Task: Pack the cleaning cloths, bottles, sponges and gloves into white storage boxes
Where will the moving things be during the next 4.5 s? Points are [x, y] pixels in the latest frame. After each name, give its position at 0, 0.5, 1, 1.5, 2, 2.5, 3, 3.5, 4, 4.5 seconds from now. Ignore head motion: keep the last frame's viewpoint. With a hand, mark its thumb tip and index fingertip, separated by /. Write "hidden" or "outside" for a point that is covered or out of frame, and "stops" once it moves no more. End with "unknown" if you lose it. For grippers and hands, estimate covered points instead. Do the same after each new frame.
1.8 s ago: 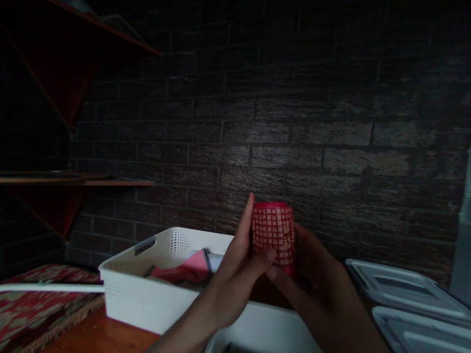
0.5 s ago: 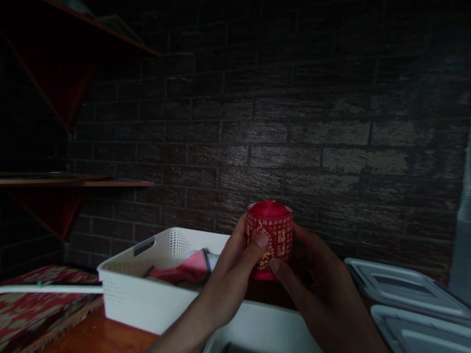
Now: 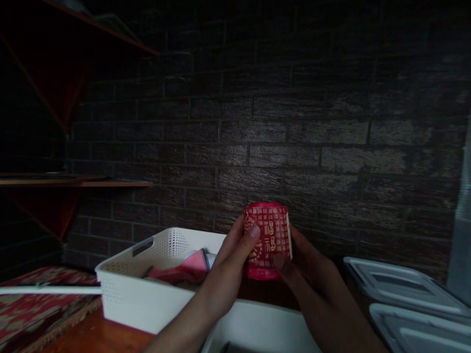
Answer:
red roll of garbage bags with label: [266, 240] [267, 238] [268, 240] [264, 236] [268, 237] [272, 241] [279, 260] [278, 262] [277, 261] [277, 240]
left hand: [259, 224]/[262, 212] [256, 223]/[256, 211] [282, 244]/[268, 217] [262, 227]/[261, 214] [265, 225]/[273, 218] [278, 256]/[270, 209] [275, 279]/[280, 229] [276, 283]/[280, 235] [274, 285]/[279, 229] [280, 275]/[268, 206]
right hand: [281, 259]/[277, 222] [277, 259]/[285, 222] [267, 271]/[277, 230] [290, 257]/[284, 228] [284, 246]/[279, 223] [279, 258]/[280, 221] [289, 263]/[283, 221] [295, 263]/[283, 224] [295, 264]/[281, 222] [283, 266]/[290, 214]

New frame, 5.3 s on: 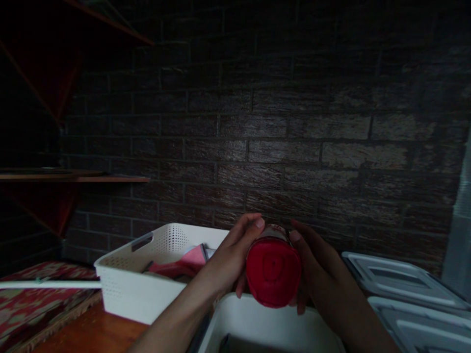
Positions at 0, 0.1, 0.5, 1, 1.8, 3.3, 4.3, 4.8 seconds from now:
red roll of garbage bags with label: [274, 267] [275, 267] [280, 257] [281, 258] [282, 258] [289, 306] [279, 351] [279, 351]
left hand: [264, 218]/[264, 217] [263, 220]/[265, 219] [264, 224]/[271, 221] [262, 223]/[269, 218] [259, 221]/[269, 214] [270, 334]/[258, 238] outside/[269, 339] outside/[268, 328]
right hand: [290, 232]/[287, 226] [291, 231]/[288, 226] [299, 228]/[288, 224] [300, 226]/[286, 226] [303, 227]/[287, 222] outside/[294, 284] outside/[283, 337] outside/[292, 332]

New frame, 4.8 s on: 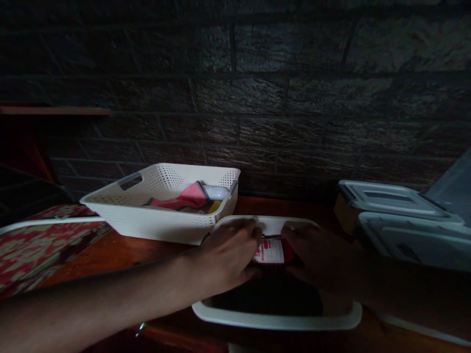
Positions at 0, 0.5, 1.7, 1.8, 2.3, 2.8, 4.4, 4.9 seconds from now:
left hand: [259, 269]/[262, 239] [256, 260]/[258, 250] [246, 239]/[253, 219] [246, 240]/[253, 219] [244, 239]/[255, 220] [221, 218]/[234, 221] [186, 221]/[191, 218] [192, 202]/[192, 202]
right hand: [290, 264]/[283, 240] [292, 254]/[289, 247] [301, 244]/[289, 220] [301, 244]/[289, 219] [299, 243]/[290, 219] [272, 211]/[271, 207] [213, 216]/[212, 208] [209, 216]/[209, 205]

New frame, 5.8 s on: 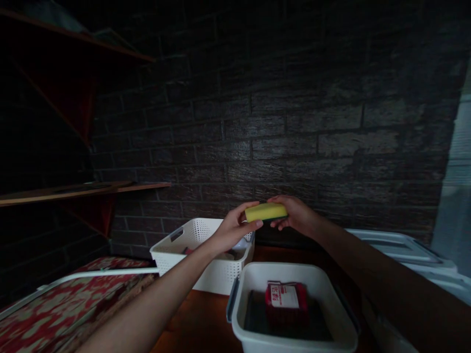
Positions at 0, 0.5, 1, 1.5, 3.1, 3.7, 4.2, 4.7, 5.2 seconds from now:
yellow and green sponge: [266, 213] [288, 206] [292, 209] [292, 211] [292, 212] [289, 212] [290, 216] [287, 214] [285, 215]
left hand: [264, 223]/[263, 205] [278, 221]/[276, 198] [273, 221]/[276, 205] [266, 224]/[276, 201] [264, 207]/[273, 196] [262, 203]/[270, 197] [273, 213]/[273, 197] [267, 214]/[267, 199] [264, 213]/[265, 197]
right hand: [273, 201]/[267, 202] [310, 195]/[294, 197] [324, 197]/[298, 198] [323, 199]/[300, 198] [323, 201]/[303, 195] [321, 197]/[302, 192] [321, 203]/[308, 190] [320, 203]/[307, 192] [319, 205]/[304, 197]

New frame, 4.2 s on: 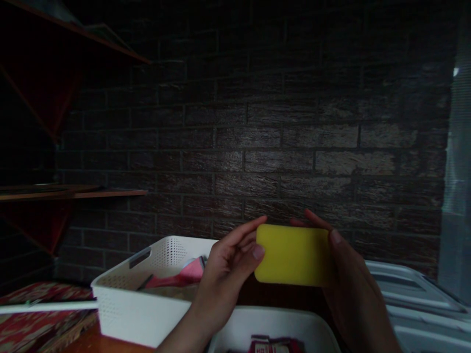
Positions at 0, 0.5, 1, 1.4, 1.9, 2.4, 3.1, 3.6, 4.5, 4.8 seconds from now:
yellow and green sponge: [293, 255] [289, 252] [285, 252] [290, 263] [289, 262] [290, 254] [274, 256] [285, 262] [288, 257] [281, 265]
left hand: [266, 244]/[267, 219] [257, 244]/[259, 222] [253, 243]/[257, 219] [272, 265]/[268, 227] [258, 248]/[265, 227] [251, 257]/[277, 245] [285, 285]/[269, 235] [274, 279]/[277, 249] [274, 261]/[276, 237] [278, 272]/[278, 244]
right hand: [333, 233]/[312, 212] [332, 233]/[311, 215] [331, 236]/[307, 220] [330, 240]/[308, 228] [330, 242]/[310, 234] [330, 239]/[298, 237] [293, 267]/[278, 239] [293, 274]/[281, 243] [292, 268]/[287, 242] [289, 280]/[279, 252]

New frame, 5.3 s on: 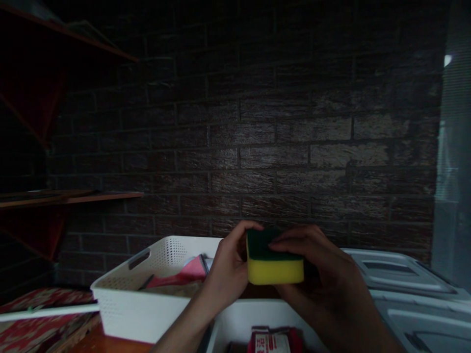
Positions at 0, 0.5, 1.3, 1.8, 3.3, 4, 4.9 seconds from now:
yellow and green sponge: [274, 257] [268, 251] [277, 236] [269, 250] [276, 245] [273, 294] outside
left hand: [272, 264]/[263, 234] [252, 265]/[253, 219] [265, 266]/[247, 217] [253, 238]/[249, 231] [258, 259]/[268, 239] [255, 279]/[255, 255] [277, 343]/[280, 334]
right hand: [284, 275]/[271, 252] [289, 274]/[272, 250] [295, 243]/[301, 207] [279, 250]/[281, 225] [295, 265]/[286, 235] [304, 298]/[293, 270] [301, 340]/[297, 323]

